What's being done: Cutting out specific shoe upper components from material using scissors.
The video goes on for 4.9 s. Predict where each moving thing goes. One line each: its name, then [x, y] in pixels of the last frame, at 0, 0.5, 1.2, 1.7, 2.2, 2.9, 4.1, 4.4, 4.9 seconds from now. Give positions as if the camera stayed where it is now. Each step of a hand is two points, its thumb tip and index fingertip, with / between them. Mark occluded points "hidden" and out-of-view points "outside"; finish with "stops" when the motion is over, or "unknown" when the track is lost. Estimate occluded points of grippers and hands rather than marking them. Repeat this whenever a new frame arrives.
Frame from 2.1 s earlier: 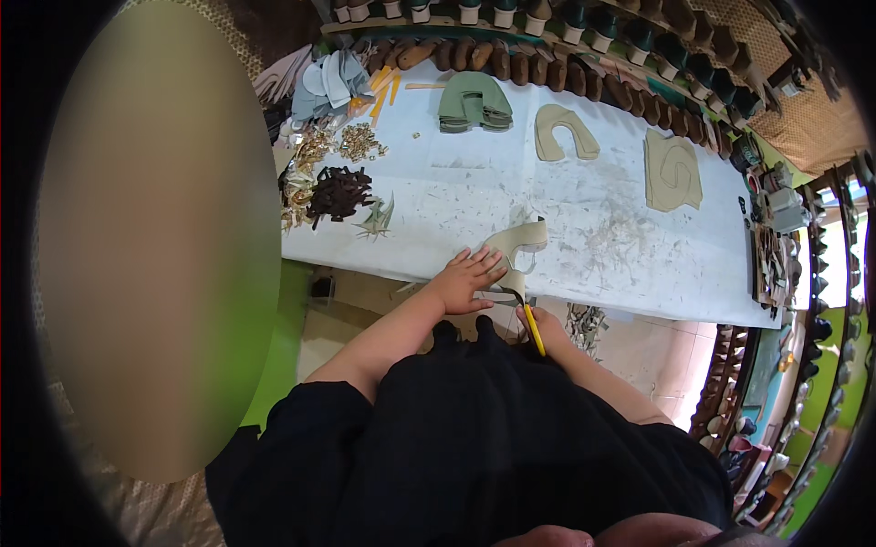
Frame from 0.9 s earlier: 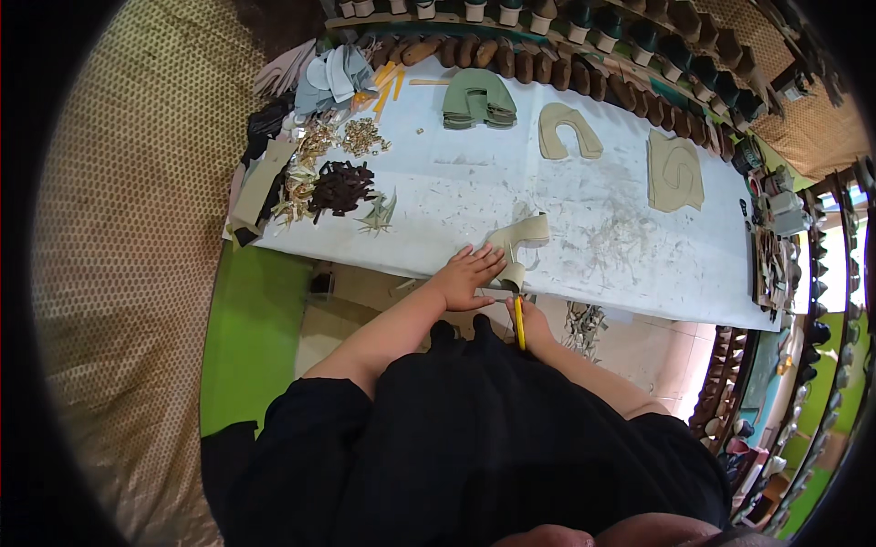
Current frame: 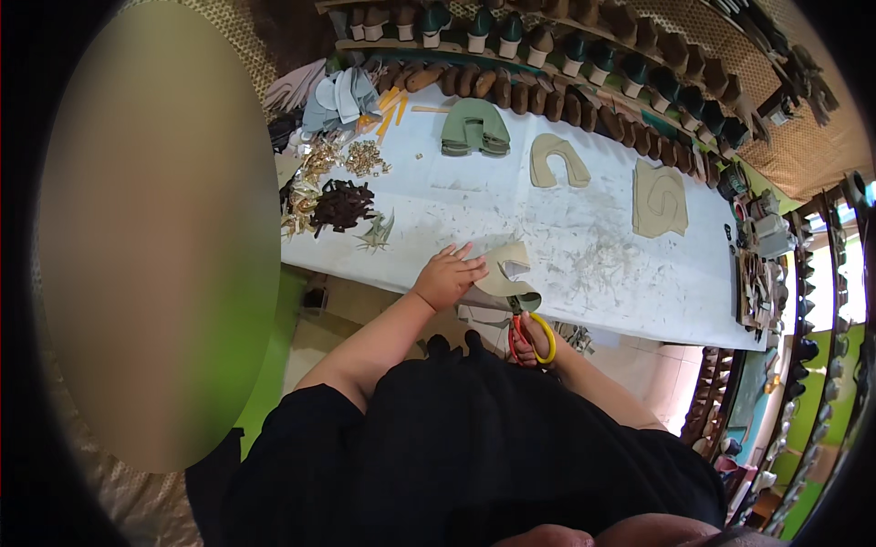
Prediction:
yellow and red handled scissors: [523, 321] [550, 247] [517, 321] [507, 317] [506, 319] [503, 318] [500, 328] [512, 308] [507, 304]
beige U-shaped shoe upper piece: [498, 271] [503, 208] [483, 286] [487, 288] hidden hidden [481, 288] [486, 269] [477, 274]
left hand: [472, 282]/[488, 265] [472, 217]/[485, 207] [470, 308]/[472, 291] [474, 301]/[466, 263] unknown
right hand: [525, 308]/[521, 339] [543, 234]/[556, 267] [508, 319]/[522, 339] [502, 323]/[512, 340] [499, 324]/[509, 339] [490, 321]/[499, 333] [488, 317]/[493, 341] [503, 298]/[510, 325] [489, 299]/[507, 318]

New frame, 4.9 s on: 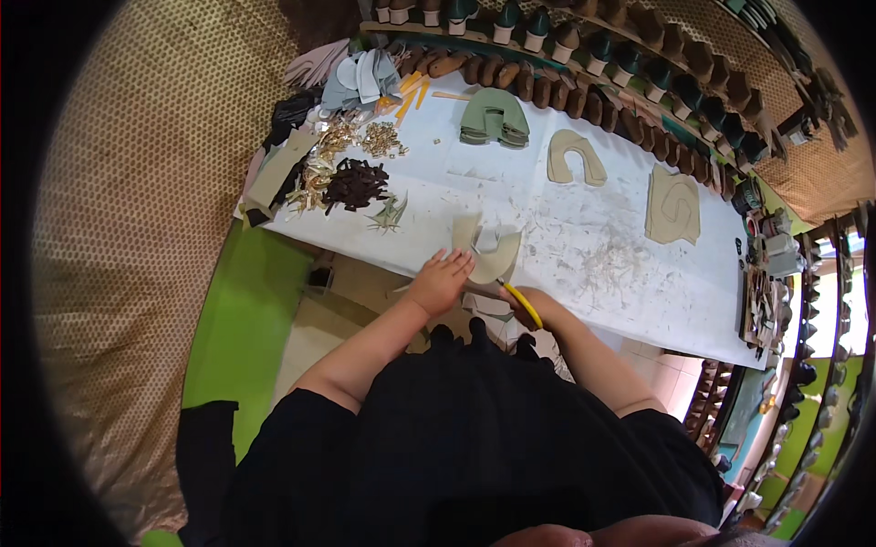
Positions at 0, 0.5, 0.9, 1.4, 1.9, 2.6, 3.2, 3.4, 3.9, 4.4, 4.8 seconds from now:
yellow and red handled scissors: [515, 295] [508, 308] [505, 306] [502, 308] [498, 312] [502, 316] [515, 305] [515, 306] [513, 311] [504, 317] [502, 317]
beige U-shaped shoe upper piece: [487, 263] [487, 281] [487, 282] [487, 282] [487, 280] [485, 280] [491, 272] [492, 280] hidden hidden hidden
right hand: [497, 289]/[513, 310] [497, 308]/[512, 326] [496, 305]/[506, 324] [490, 308]/[499, 319] [485, 313]/[498, 323] [491, 304]/[497, 329] [506, 302]/[522, 322] [508, 306]/[521, 327] [504, 310]/[514, 330] [490, 314]/[498, 321] [489, 314]/[499, 328]

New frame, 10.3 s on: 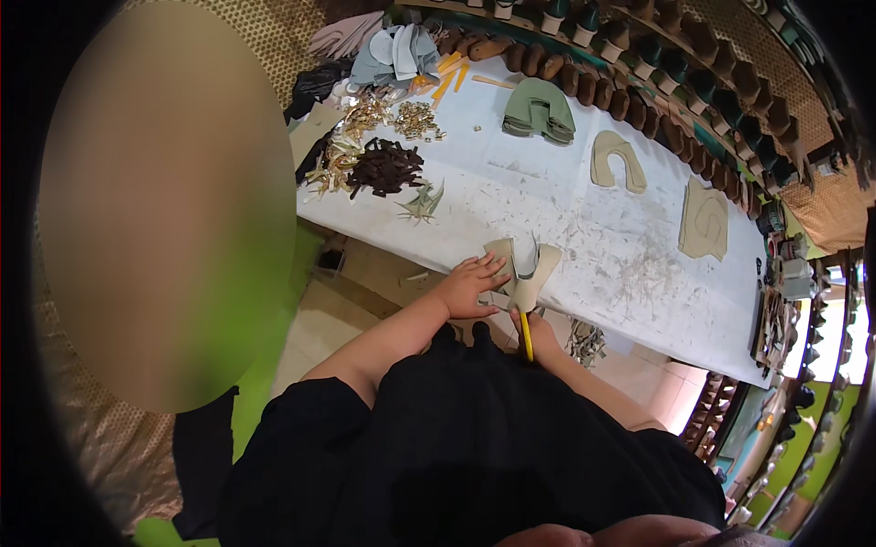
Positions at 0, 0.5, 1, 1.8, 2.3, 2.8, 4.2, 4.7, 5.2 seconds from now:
left hand: [494, 310]/[509, 276] [494, 308]/[510, 276] [495, 307]/[509, 277] [502, 285]/[506, 254] unknown

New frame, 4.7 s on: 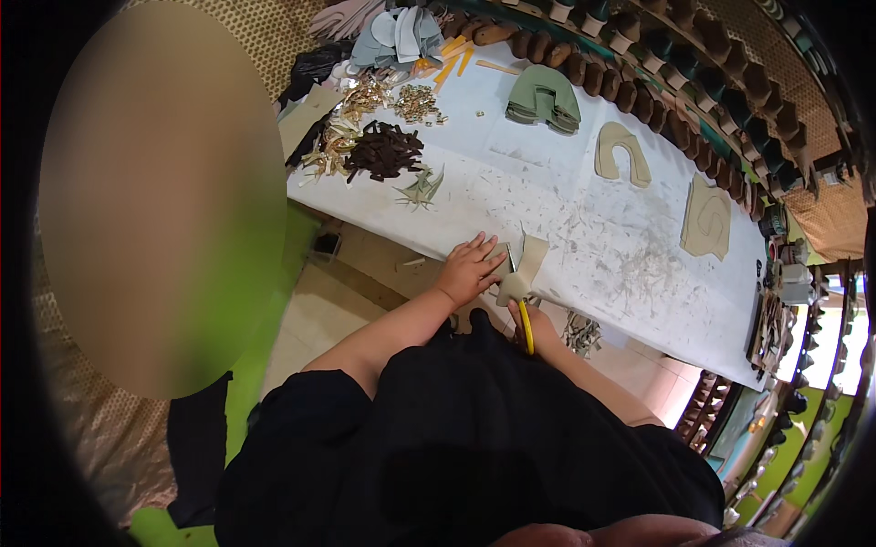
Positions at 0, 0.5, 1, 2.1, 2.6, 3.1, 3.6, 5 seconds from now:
yellow and red handled scissors: [523, 315] [528, 312] [526, 306] [529, 307] [526, 298] stops
left hand: [496, 278]/[504, 255] [501, 268]/[500, 233] [495, 274]/[494, 237] [491, 278]/[503, 251] stops
right hand: [509, 302]/[516, 319] [514, 299]/[520, 324] [510, 293]/[516, 316] [515, 293]/[524, 318] [511, 290]/[521, 308] [513, 288]/[519, 311] [508, 290]/[519, 313] [508, 281]/[517, 310]

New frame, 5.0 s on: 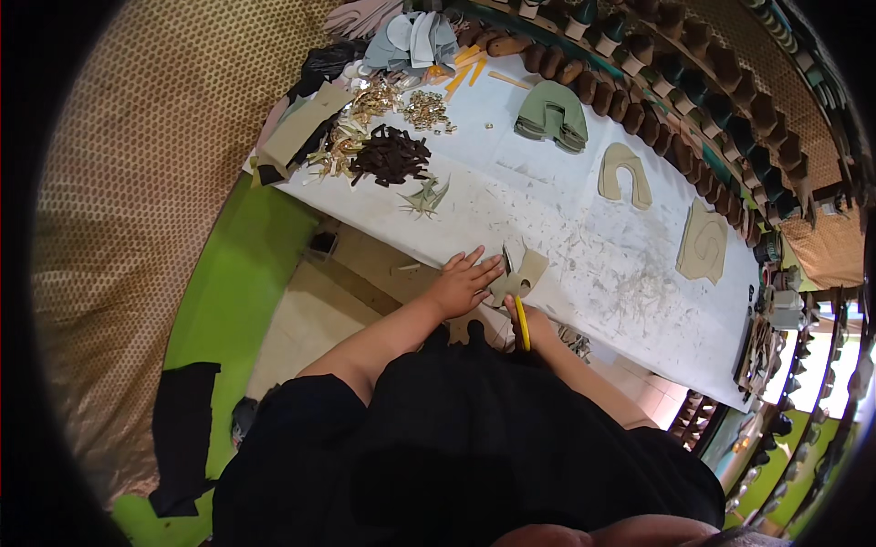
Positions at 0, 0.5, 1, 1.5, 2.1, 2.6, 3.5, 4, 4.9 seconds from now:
yellow and red handled scissors: [519, 306] [529, 304] [599, 287] [633, 289] [626, 287] [628, 291] [631, 288] stops
beige U-shaped shoe upper piece: [512, 282] [515, 278] [538, 274] [515, 267] [591, 207] [570, 228] stops
left hand: [486, 294]/[502, 268] [485, 294]/[503, 267] [479, 291]/[502, 264] [478, 276]/[489, 262] [589, 179]/[582, 173] [513, 275]/[515, 250] [510, 267]/[525, 257] [502, 270]/[517, 259] [415, 187]/[415, 179]
right hand: [506, 295]/[512, 324] [518, 291]/[519, 324] [588, 286]/[598, 310] [634, 299]/[643, 296] [628, 302]/[636, 293] [629, 308]/[636, 294] [628, 305]/[641, 293] [630, 303]/[645, 294] [639, 315]/[650, 297]

